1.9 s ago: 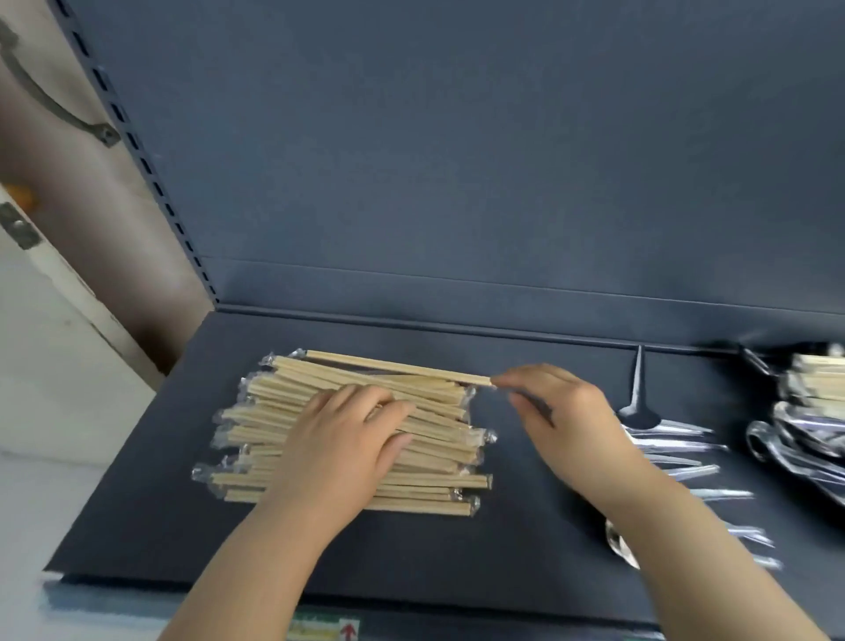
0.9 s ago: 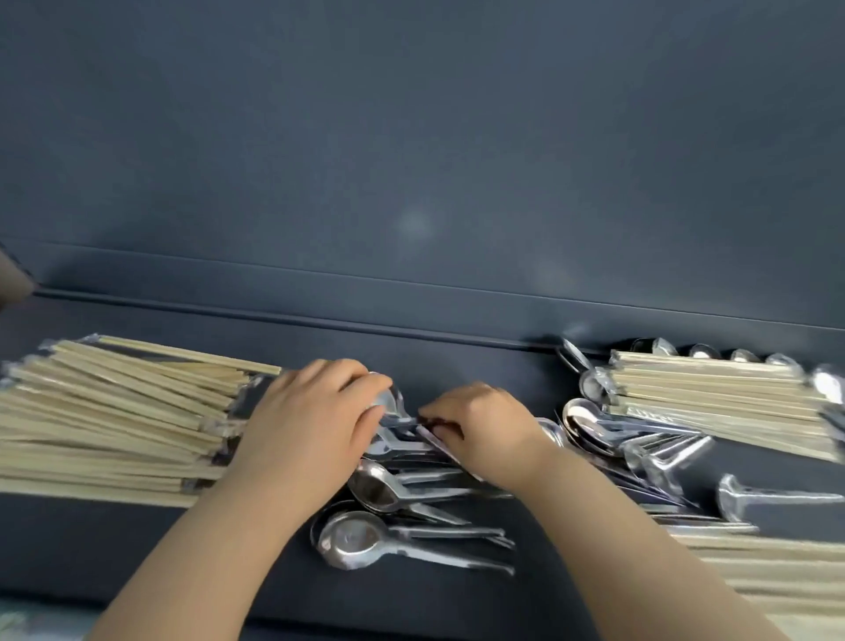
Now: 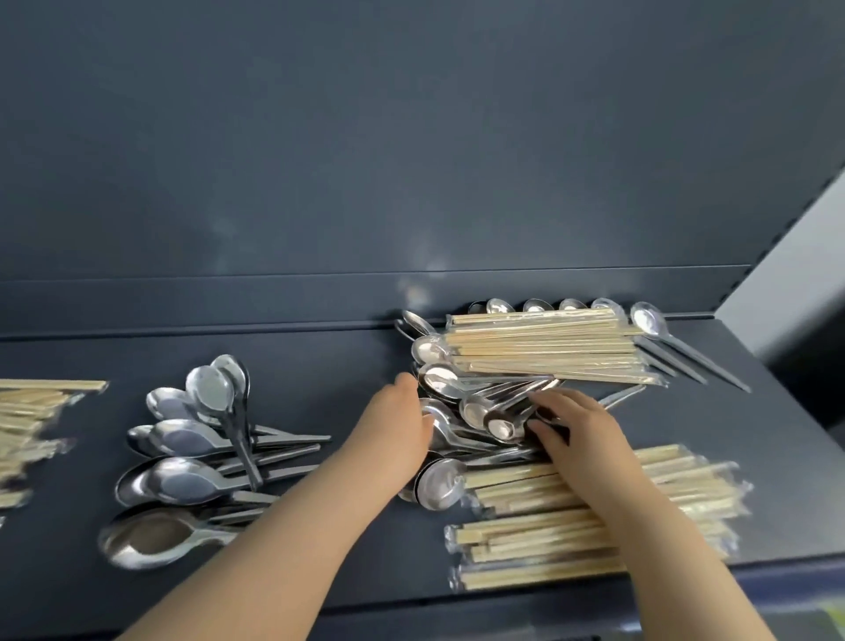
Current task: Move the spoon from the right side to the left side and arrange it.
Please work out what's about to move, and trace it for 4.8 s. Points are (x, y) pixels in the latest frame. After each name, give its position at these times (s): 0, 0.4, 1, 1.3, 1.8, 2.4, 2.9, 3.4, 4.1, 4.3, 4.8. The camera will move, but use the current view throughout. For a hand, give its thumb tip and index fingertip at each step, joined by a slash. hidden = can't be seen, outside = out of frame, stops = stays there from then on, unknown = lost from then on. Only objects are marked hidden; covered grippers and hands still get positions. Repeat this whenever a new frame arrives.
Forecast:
metal soup spoon: (456, 436) (456, 436) (473, 441) (460, 451) (416, 439) (245, 425) (248, 387) stops
metal soup spoon: (522, 412) (518, 409) (521, 417) (518, 415) (485, 421) (262, 461) (219, 454) (227, 481) stops
metal soup spoon: (462, 472) (462, 472) (462, 472) (462, 472) (462, 472) (462, 472) (462, 472) (419, 462) (458, 441) (495, 424) (491, 433)
metal soup spoon: hidden hidden hidden hidden hidden hidden hidden (512, 416) (533, 422) (536, 417) (560, 385)
left hand: (429, 406)/(415, 385) (450, 419)/(428, 383) (440, 450)/(453, 419) (415, 446)/(437, 408) (346, 476)/(381, 421) (145, 420)/(157, 397) (172, 425)/(199, 406) (388, 438)/(375, 409) (437, 441)/(439, 435) (479, 430)/(472, 421) (487, 430)/(483, 418)
right hand: (534, 427)/(529, 399) (545, 425)/(540, 401) (527, 432)/(513, 418) (512, 425)/(511, 417) (452, 409)/(463, 413) (209, 508)/(182, 494) (174, 514)/(173, 493) (519, 418)/(510, 403) (560, 421)/(554, 404) (561, 424)/(569, 413) (589, 395)/(597, 403)

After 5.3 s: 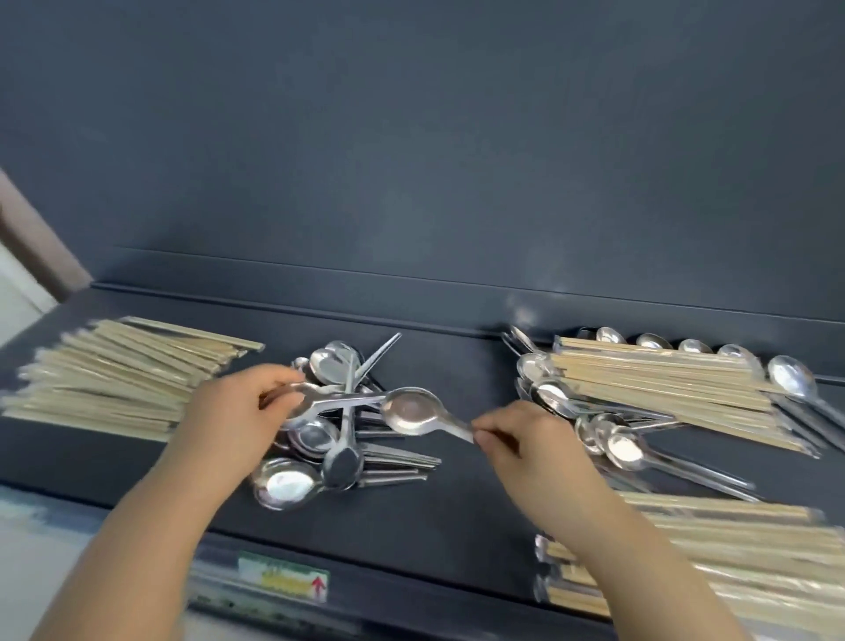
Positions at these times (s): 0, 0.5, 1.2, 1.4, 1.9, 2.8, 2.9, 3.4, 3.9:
metal soup spoon: (327, 400) (362, 399) (348, 407) (348, 407) (348, 407) (348, 407) (348, 407) (348, 407) hidden
metal soup spoon: (436, 418) (326, 439) stops
metal soup spoon: hidden hidden hidden hidden (595, 435) (638, 430) (642, 426) (569, 398) (334, 413)
metal soup spoon: hidden hidden (650, 460) (650, 460) (661, 438) (742, 412) (736, 407) (647, 376) (375, 392)
left hand: (299, 397)/(303, 376) (287, 385)/(301, 385) (571, 458)/(574, 453) (569, 458)/(578, 435) (604, 471)/(616, 452) (614, 447)/(626, 435) (610, 455)/(632, 436) (523, 403)/(534, 401) (287, 395)/(289, 379)
right hand: (478, 432)/(462, 431) (351, 438)/(350, 438) (659, 467)/(656, 453) (735, 465)/(723, 451) (708, 442)/(696, 442) (787, 436)/(782, 442) (783, 434)/(780, 441) (689, 405)/(684, 408) (415, 408)/(403, 398)

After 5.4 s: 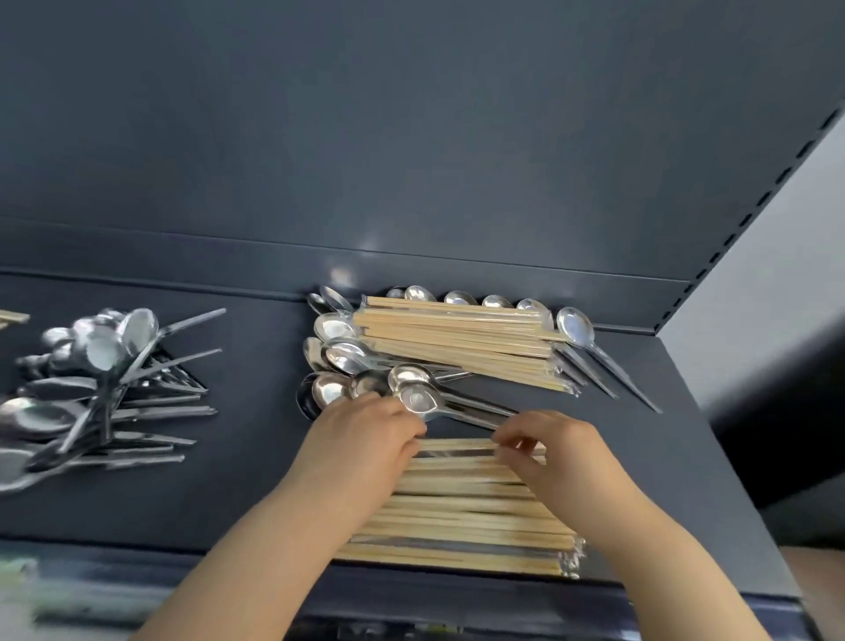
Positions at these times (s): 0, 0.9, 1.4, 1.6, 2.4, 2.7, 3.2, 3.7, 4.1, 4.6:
wrapped pair of wooden chopsticks: (456, 445) (575, 428) (542, 399) (515, 384) (59, 357) outside outside outside outside hidden
bunch of wrapped wooden chopsticks: (436, 463) (440, 425) (455, 448) (446, 452) outside outside outside outside outside hidden
left hand: (416, 457)/(421, 445) (440, 426)/(434, 403) (459, 439)/(451, 412) (452, 433)/(451, 412) outside/(42, 417) outside outside outside outside outside
right hand: (497, 450)/(488, 443) (611, 420)/(613, 423) (579, 401)/(577, 411) (565, 395)/(561, 403) (189, 388)/(165, 392) (86, 392)/(31, 393) outside outside outside outside

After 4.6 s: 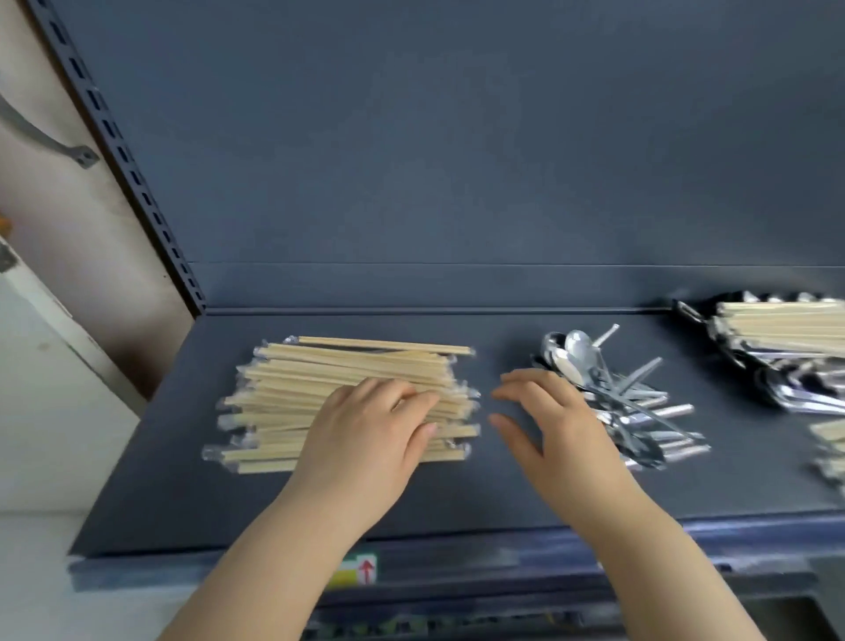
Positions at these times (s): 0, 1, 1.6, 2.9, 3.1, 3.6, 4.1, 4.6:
left hand: (428, 421)/(429, 405) outside/(816, 447) outside/(844, 414) outside outside outside outside (843, 426)/outside
right hand: (496, 416)/(494, 397) outside outside outside outside outside outside outside

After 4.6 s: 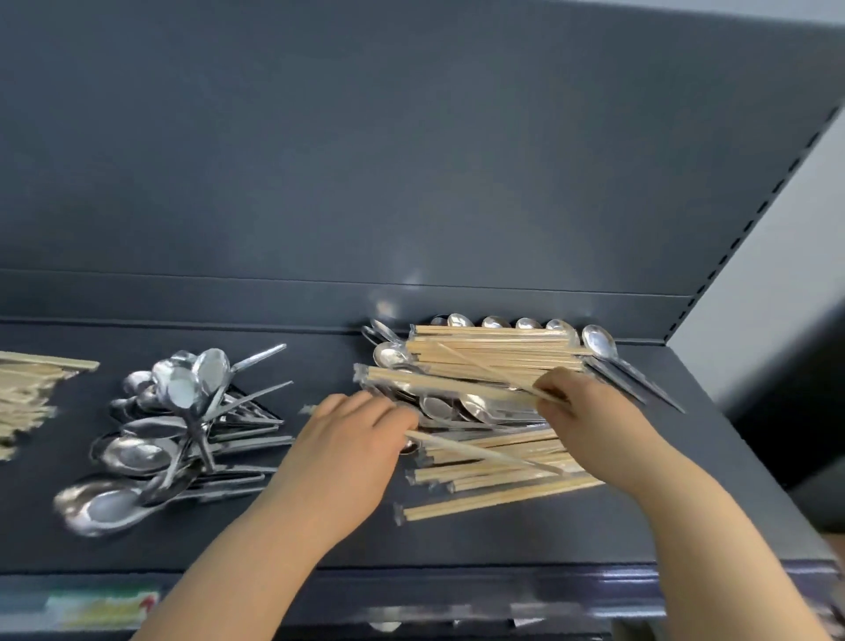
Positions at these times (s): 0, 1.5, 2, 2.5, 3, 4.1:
bunch of wrapped wooden chopsticks: (528, 395) outside outside outside hidden hidden
wrapped pair of wooden chopsticks: (433, 441) outside outside hidden hidden hidden
left hand: (394, 463)/(411, 437) outside outside outside outside (428, 439)/(437, 437)
right hand: (540, 393)/(531, 392) outside outside outside outside/(64, 507) (532, 455)/(528, 439)

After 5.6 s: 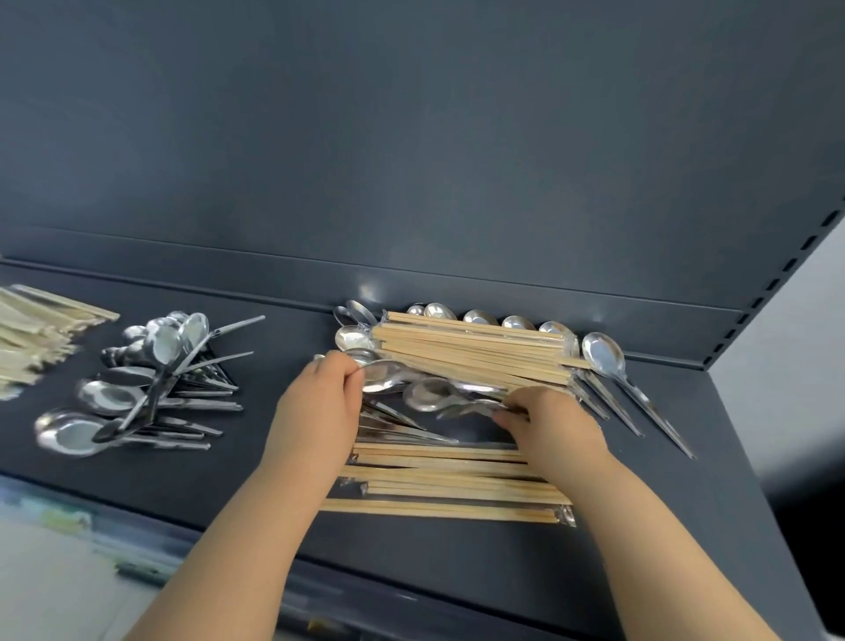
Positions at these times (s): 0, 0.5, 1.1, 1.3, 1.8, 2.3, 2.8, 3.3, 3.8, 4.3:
metal soup spoon: (409, 377) (246, 324) (156, 366) stops
two metal soup spoons: (465, 402) (409, 342) (194, 338) (195, 348) (181, 361) (175, 347) stops
wrapped pair of wooden chopsticks: hidden hidden hidden hidden hidden (448, 447) (448, 447) (469, 459) (496, 439) (465, 446)
bunch of wrapped wooden chopsticks: hidden hidden hidden hidden hidden hidden hidden (454, 475) (461, 478) (449, 491)
left hand: (356, 366)/(355, 376) (171, 319)/(174, 325) (108, 334)/(117, 332) (95, 338)/(106, 337) (55, 336)/(70, 338) (94, 327)/(113, 333) (322, 387)/(329, 386) (416, 484)/(415, 488) (424, 501)/(431, 489) (417, 512)/(418, 492)
right hand: (494, 404)/(508, 424) (433, 349)/(434, 378) (205, 341)/(197, 364) (195, 342)/(199, 361) (153, 358)/(167, 349) (180, 360)/(169, 355) (384, 399)/(374, 387) (529, 451)/(510, 452) (519, 449)/(525, 435) (491, 449)/(495, 440)

